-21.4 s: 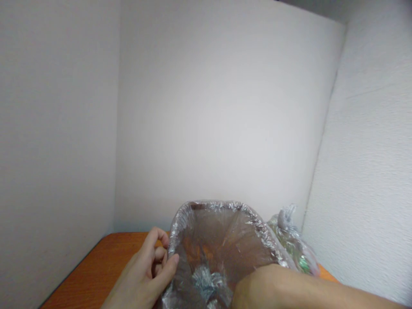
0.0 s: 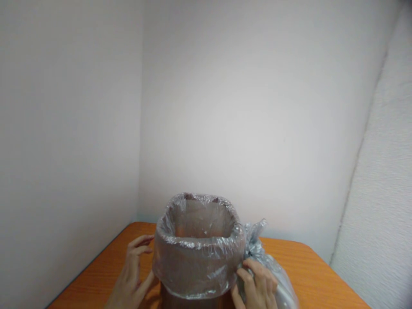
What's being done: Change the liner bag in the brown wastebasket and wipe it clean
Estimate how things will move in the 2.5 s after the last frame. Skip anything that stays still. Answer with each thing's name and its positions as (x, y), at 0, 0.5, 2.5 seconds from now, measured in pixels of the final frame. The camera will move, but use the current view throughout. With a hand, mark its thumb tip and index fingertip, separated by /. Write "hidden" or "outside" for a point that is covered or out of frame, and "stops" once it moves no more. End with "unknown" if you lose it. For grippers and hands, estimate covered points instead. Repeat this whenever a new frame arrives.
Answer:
clear plastic liner bag: (200, 245) (201, 221) (203, 207)
left hand: (153, 265)/(151, 253) (150, 226)/(150, 230) unknown
right hand: (243, 280)/(238, 274) (253, 245)/(250, 242) (232, 179)/(231, 183)

